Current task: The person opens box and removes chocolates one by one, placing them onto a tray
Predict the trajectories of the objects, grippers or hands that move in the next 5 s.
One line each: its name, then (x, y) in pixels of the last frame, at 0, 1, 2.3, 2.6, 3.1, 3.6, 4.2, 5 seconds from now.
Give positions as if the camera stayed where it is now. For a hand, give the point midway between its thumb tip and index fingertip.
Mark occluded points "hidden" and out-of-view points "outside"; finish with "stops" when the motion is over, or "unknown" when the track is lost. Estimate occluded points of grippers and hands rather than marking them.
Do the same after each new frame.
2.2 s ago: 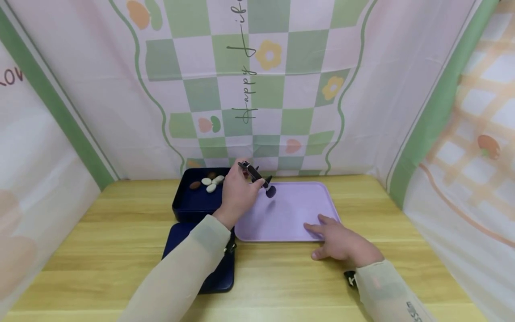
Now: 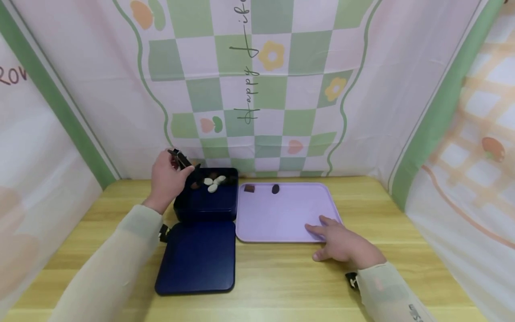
black kitchen tongs: (185, 165) (178, 171) (182, 186) (179, 183) (191, 184) (191, 185) (212, 175) (250, 187)
brown oval chocolate: (195, 185) hidden (218, 200) (230, 201) (230, 201) (225, 202) (248, 190) (273, 207)
left hand: (199, 163) (185, 165) (181, 176) (180, 174) (193, 176) (192, 177) (216, 170) (251, 178)

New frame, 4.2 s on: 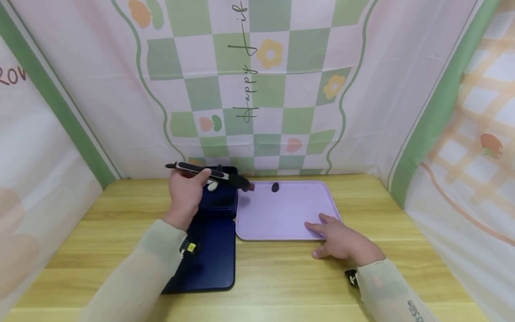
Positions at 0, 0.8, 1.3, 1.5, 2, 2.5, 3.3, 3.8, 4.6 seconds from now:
black kitchen tongs: (212, 174) (250, 186) (246, 187) (247, 183) (283, 227) (255, 188) (276, 185) (289, 177) (240, 149)
brown oval chocolate: (248, 188) (272, 205) (276, 205) (273, 199) (269, 208) (271, 209) (286, 197) (294, 187) (293, 187)
left hand: (215, 169) (250, 176) (249, 178) (256, 179) (296, 229) (271, 187) (289, 185) (302, 177) (247, 140)

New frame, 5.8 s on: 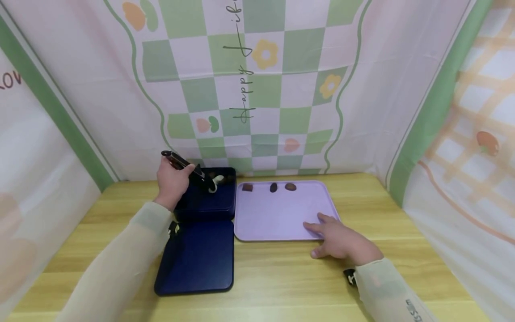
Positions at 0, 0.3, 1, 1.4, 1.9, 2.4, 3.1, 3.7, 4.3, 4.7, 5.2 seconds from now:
black kitchen tongs: (188, 167) (186, 165) (197, 172) (182, 169) (175, 177) (169, 183) (242, 168) (290, 174) (301, 176) (293, 172) (219, 160)
white oval chocolate: (212, 190) (193, 185) (198, 198) (198, 198) (198, 198) (209, 191) (281, 175) (310, 184) stops
left hand: (197, 162) (203, 166) (211, 171) (193, 168) (182, 170) (169, 174) (241, 161) (300, 171) (311, 173) (297, 167) (227, 154)

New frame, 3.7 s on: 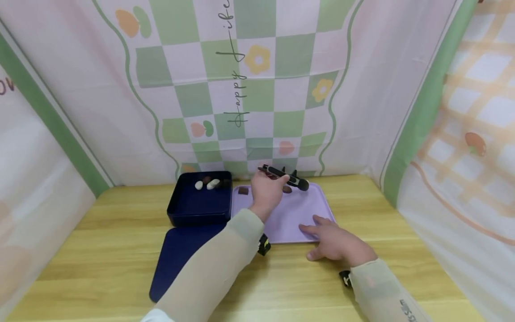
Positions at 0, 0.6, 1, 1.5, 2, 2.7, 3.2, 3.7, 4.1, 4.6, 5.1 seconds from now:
black kitchen tongs: (285, 176) (295, 179) (287, 174) (213, 164) (174, 173) (171, 174) (172, 176) (173, 176) (192, 179) (200, 177) (196, 175)
left hand: (294, 174) (305, 175) (292, 169) (221, 158) (181, 166) (177, 170) (175, 171) (179, 171) (208, 177) (214, 177) (210, 173)

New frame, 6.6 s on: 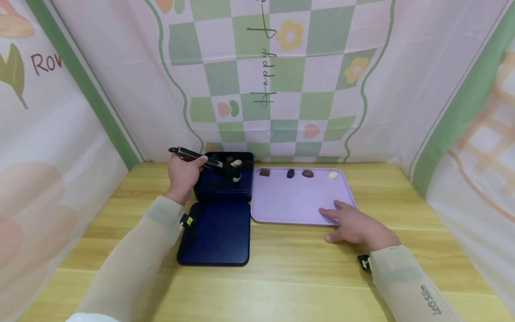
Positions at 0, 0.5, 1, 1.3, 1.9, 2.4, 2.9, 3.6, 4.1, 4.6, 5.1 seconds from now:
black kitchen tongs: (206, 161) (200, 164) (211, 165) (211, 166) (200, 163) (224, 155) (249, 166) (255, 171) (254, 170) (220, 147) (215, 157)
white oval chocolate: (237, 179) (232, 180) (231, 182) (231, 182) (235, 172) (263, 168) (265, 183) stops
left hand: (212, 155) (204, 158) (218, 162) (218, 163) (202, 157) (227, 149) (259, 163) (266, 167) (264, 166) (226, 142) (218, 153)

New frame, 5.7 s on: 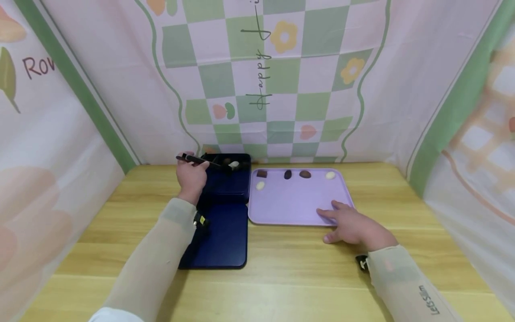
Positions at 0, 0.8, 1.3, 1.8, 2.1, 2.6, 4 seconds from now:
black kitchen tongs: (206, 164) (204, 168) (208, 170) (204, 172) (194, 173) (206, 167) (266, 175)
white oval chocolate: (229, 166) (231, 176) (230, 180) (226, 185) (226, 183) (246, 174) (284, 188)
white oval chocolate: (235, 165) (235, 172) (236, 175) (235, 177) (235, 177) (235, 177) hidden
left hand: (212, 159) (211, 163) (216, 165) (211, 166) (197, 166) (206, 161) (271, 171)

